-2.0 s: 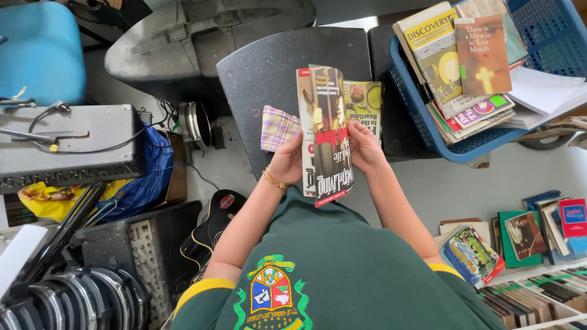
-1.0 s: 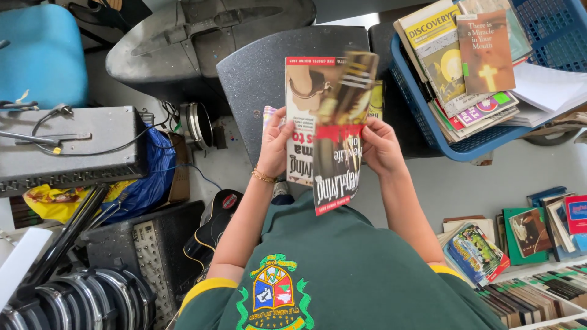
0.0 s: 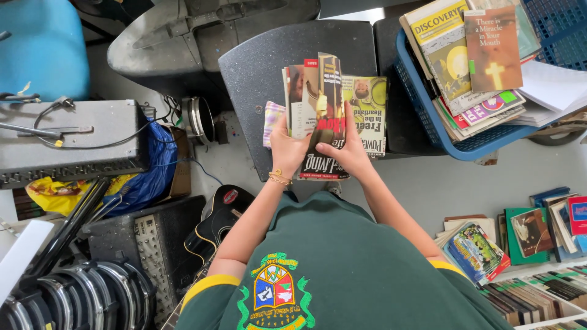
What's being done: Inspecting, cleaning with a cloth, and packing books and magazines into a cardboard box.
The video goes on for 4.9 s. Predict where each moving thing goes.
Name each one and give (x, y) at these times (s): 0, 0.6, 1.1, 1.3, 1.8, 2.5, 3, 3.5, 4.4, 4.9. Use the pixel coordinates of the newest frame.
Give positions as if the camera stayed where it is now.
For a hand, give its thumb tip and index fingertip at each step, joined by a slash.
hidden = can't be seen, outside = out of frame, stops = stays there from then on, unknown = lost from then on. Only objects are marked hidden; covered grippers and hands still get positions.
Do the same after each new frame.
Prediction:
Death Row magazine: (326, 119) (365, 104) (368, 104) (306, 119) (363, 82) (367, 99) (367, 99) (367, 99) hidden hidden
Grandma Goes to Jail magazine: (310, 96) (313, 115) (307, 115) (299, 119) (286, 126) (313, 123) (318, 124) (349, 127) (353, 117) (358, 101)
Christian Cowboy magazine: hidden hidden hidden hidden hidden hidden hidden (315, 125) (284, 125) (310, 124)
left hand: (319, 133)/(305, 116) (276, 112)/(284, 106) (298, 127)/(284, 103) (291, 135)/(282, 115) (272, 139)/(265, 122) (290, 130)/(280, 111) (303, 126)/(284, 109) (294, 121)/(291, 110) (256, 127)/(252, 114) (278, 124)/(280, 112)
right hand: (310, 145)/(345, 99) (375, 103)/(352, 104) (346, 124)/(347, 122) (336, 130)/(345, 128) (386, 93)/(387, 95) (359, 108)/(357, 110) (343, 121)/(346, 115) (359, 119)/(352, 116) (369, 113)/(386, 98) (336, 120)/(342, 114)

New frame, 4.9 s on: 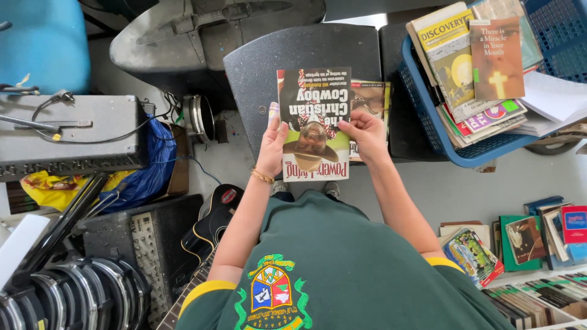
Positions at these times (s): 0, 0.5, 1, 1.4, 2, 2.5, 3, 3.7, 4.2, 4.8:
Christian Cowboy magazine: (315, 125) (316, 133) (316, 137) (321, 128) (330, 127) (389, 103) (351, 122) (361, 104) stops
red Voice for the Voiceless magazine: hidden hidden hidden hidden hidden (332, 154) (277, 129) (318, 125) (318, 128) (307, 131)
left hand: (282, 123)/(285, 111) (285, 123)/(307, 122) (285, 131)/(306, 130) (286, 124)/(290, 112) (309, 134)/(304, 119) (316, 153)/(323, 148) (254, 139)/(250, 126) (306, 133)/(292, 120) (314, 139)/(273, 101) (296, 135)/(293, 135)
right hand: (340, 122)/(347, 117) (342, 125)/(339, 123) (341, 127)/(339, 124) (354, 122)/(358, 121) (359, 128)/(371, 124) (441, 101)/(459, 100) (372, 120)/(383, 105) (334, 120)/(341, 112) (338, 120)/(341, 114) (333, 125)/(337, 120)

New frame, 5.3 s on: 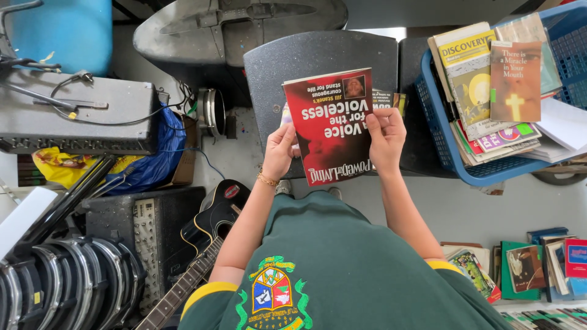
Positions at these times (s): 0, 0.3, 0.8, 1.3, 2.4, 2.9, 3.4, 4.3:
red Voice for the Voiceless magazine: (332, 126) (334, 128) (350, 139) (379, 109) (365, 161) stops
Light in the Shadows magazine: hidden hidden hidden (278, 125) (332, 121) (349, 113) (354, 113) (343, 112)
orange Dorie's World magazine: hidden hidden hidden hidden hidden hidden (316, 90) (292, 98)
green Money magazine: hidden hidden hidden hidden (301, 94) (315, 78) hidden hidden
left hand: (292, 128)/(301, 124) (296, 131)/(303, 124) (328, 139)/(321, 119) (262, 130)/(257, 122) (320, 126)/(303, 105) (329, 122)/(328, 108) (329, 122)/(315, 128) (323, 126)/(313, 136)
right hand: (369, 115)/(371, 114) (372, 112)/(376, 114) (376, 120)/(382, 119) (412, 104)/(414, 102) (357, 121)/(358, 113) (367, 114)/(371, 108) (369, 111)/(377, 106) (364, 112)/(367, 107)

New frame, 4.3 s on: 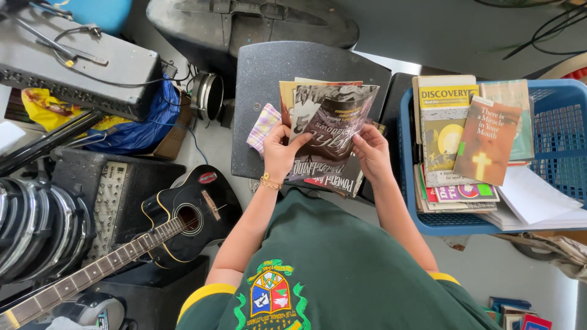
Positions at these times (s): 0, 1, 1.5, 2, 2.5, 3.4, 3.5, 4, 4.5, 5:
Light in the Shadows magazine: (332, 128) (341, 137) (341, 138) (381, 131) (346, 152) (346, 179) (346, 179) (346, 179) hidden hidden
Operation Baby-Lift magazine: (307, 105) (322, 115) (322, 106) (297, 121) (288, 118) (322, 125) (323, 126) (354, 122) (356, 147) (356, 147)
orange Dorie's World magazine: (287, 103) (309, 101) (304, 97) (241, 90) (234, 97) (283, 90) (282, 89) (284, 110) (310, 125) (325, 134)
left hand: (309, 137)/(298, 143) (316, 145)/(301, 149) (302, 145)/(300, 148) (261, 129)/(264, 134) (264, 128)/(261, 135) (287, 132)/(289, 131) (286, 135)/(287, 130) (265, 125)/(257, 110) (294, 129)/(254, 105) (288, 130)/(294, 123)
right hand: (353, 135)/(357, 130) (357, 144)/(363, 141) (360, 143)/(367, 141) (391, 127)/(388, 129) (363, 154)/(373, 152) (344, 142)/(353, 135) (343, 142)/(352, 136) (375, 132)/(381, 134) (355, 138)/(362, 128) (355, 137)/(355, 133)

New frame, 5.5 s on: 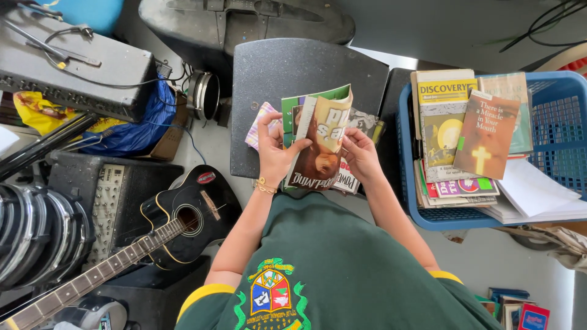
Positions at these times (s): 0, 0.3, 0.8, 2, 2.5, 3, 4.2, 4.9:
orange Dorie's World magazine: (319, 142) (321, 146) (316, 143) (309, 165) (313, 180) (312, 150) (358, 147) (358, 147)
green Money magazine: (292, 119) (294, 118) (316, 110) (307, 130) (294, 168) hidden (313, 148) (321, 145)
left hand: (313, 142)/(281, 112) (317, 145)/(296, 114) (293, 128)/(287, 135) (289, 135)/(295, 136) (277, 146)/(320, 151) (294, 149)/(272, 123) (307, 129)/(291, 122) (307, 158)/(287, 104)
right hand: (343, 137)/(342, 132) (341, 139)/(341, 129) (339, 140)/(344, 136) (340, 149)/(340, 145) (333, 151)/(327, 147) (347, 135)/(350, 134) (342, 140)/(344, 133) (346, 134)/(346, 136)

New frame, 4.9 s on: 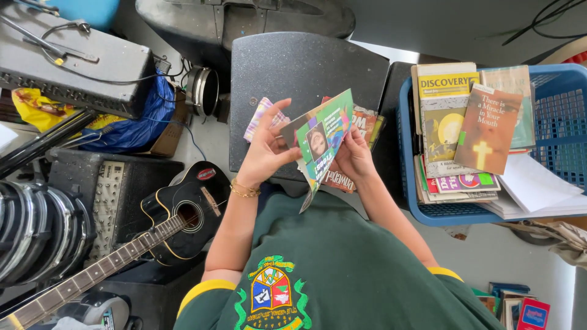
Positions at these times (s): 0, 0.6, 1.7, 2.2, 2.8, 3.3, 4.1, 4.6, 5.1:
orange Dorie's World magazine: (358, 138) (358, 138) (358, 138) (377, 111) hidden hidden hidden hidden hidden
green Money magazine: (321, 142) (330, 166) (345, 151) (350, 155) (351, 135) (349, 137) (338, 112) (246, 101) (304, 124)
pink plaid cloth: (262, 121) (262, 121) (262, 121) (262, 121) (262, 121) (262, 121) (262, 121) (296, 107) (327, 93)
left hand: (307, 155)/(287, 100) (319, 167)/(296, 116) (333, 153)/(319, 129) (340, 159)/(322, 135) (338, 146)/(334, 128) (341, 147)/(340, 132) (322, 134)/(310, 115) (246, 124)/(235, 113) (293, 134)/(282, 121)
right hand: (347, 132)/(346, 133) (338, 149)/(340, 139) (356, 157)/(372, 147) (361, 155)/(385, 153) (360, 157)/(376, 139) (342, 148)/(354, 126) (335, 145)/(337, 145) (274, 157)/(284, 129) (347, 128)/(352, 120)

